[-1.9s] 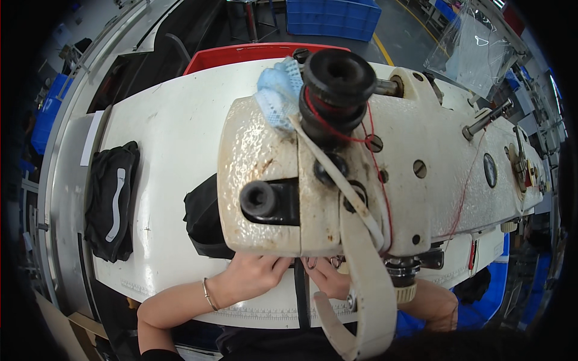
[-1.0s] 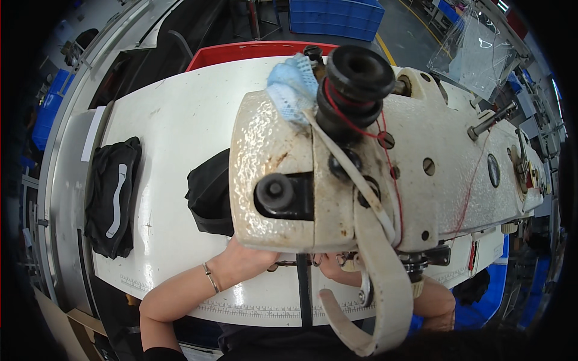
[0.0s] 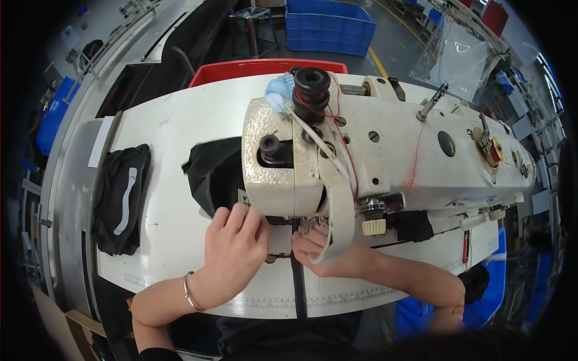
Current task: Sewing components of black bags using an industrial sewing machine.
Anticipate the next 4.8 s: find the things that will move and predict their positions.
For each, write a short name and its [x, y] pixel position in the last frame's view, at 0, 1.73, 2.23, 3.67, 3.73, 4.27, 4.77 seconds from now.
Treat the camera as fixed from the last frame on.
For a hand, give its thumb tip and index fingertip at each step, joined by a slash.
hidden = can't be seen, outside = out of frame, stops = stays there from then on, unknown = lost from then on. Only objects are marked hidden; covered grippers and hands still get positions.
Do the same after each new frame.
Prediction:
black fabric bag: [219, 176] [211, 206] [247, 255] [257, 255] stops
long black strap: [299, 284] [301, 277] [298, 277] [303, 279] [303, 279] [303, 276] [302, 263]
left hand: [257, 238]/[263, 228] [279, 246]/[291, 237] [271, 324]/[274, 316] [279, 316]/[291, 305] [276, 316]/[289, 304] [281, 317]/[295, 305] [283, 312]/[297, 296]
right hand: [313, 251]/[303, 243] [314, 264]/[303, 256] [302, 342]/[290, 317] [316, 325]/[308, 314] [316, 326]/[308, 313] [315, 327]/[307, 314] [315, 321]/[309, 308]

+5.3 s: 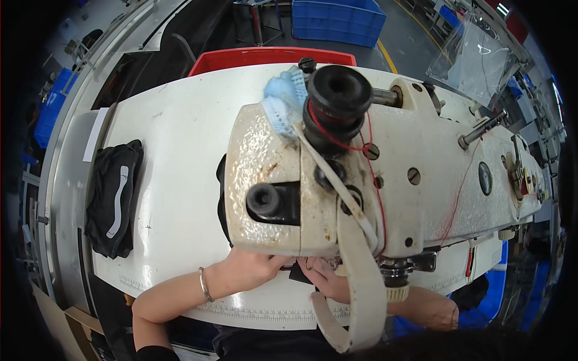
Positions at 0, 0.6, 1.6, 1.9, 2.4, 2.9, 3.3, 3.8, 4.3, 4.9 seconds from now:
black fabric bag: [221, 199] hidden [223, 181] [228, 153] [231, 279] [192, 252] [193, 248] [186, 227] [201, 190] [206, 193]
long black strap: hidden hidden [326, 308] [326, 308] [317, 327] [288, 302] [305, 312] [276, 282] [280, 291] [296, 273]
left hand: [279, 267]/[296, 251] [271, 259]/[282, 243] [271, 250]/[288, 236] [273, 228]/[279, 215] [241, 270]/[248, 262] [265, 259]/[258, 223] [276, 270]/[276, 237] [265, 220]/[271, 204] [286, 210]/[288, 177] [212, 268]/[216, 242]
right hand: [308, 289]/[295, 267] [312, 272]/[310, 262] [313, 258]/[301, 239] [316, 240]/[310, 220] [288, 306]/[287, 299] [277, 248]/[273, 246] [289, 267]/[290, 256] [294, 279]/[279, 268] [329, 247]/[303, 236] [305, 341]/[284, 330]

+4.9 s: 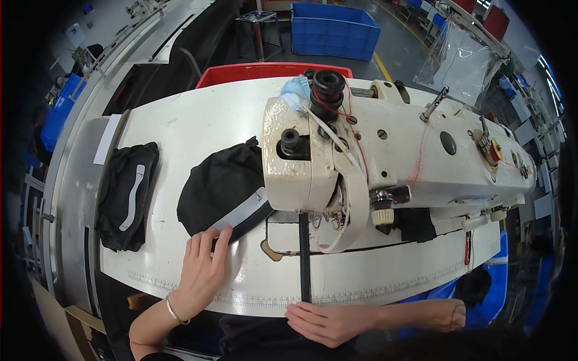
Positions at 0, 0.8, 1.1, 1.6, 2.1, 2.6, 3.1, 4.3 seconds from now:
black fabric bag: [224, 188] [234, 208] [233, 228] [227, 213] [229, 211] [229, 178] [215, 190] [196, 201]
long black strap: [304, 262] [305, 304] [305, 304] [305, 304] [305, 304] [306, 251] [309, 269] hidden
left hand: [226, 257]/[232, 231] [198, 210]/[216, 213] [211, 206]/[216, 196] [242, 239]/[253, 220] [263, 237]/[267, 216] [285, 219]/[287, 203] [275, 240]/[289, 224] unknown
right hand: [313, 330]/[293, 318] [236, 226]/[232, 209] [254, 256]/[254, 251] [281, 235]/[278, 223] [256, 258]/[249, 240] [309, 317]/[288, 295] [317, 262]/[305, 248] [317, 256]/[311, 243]

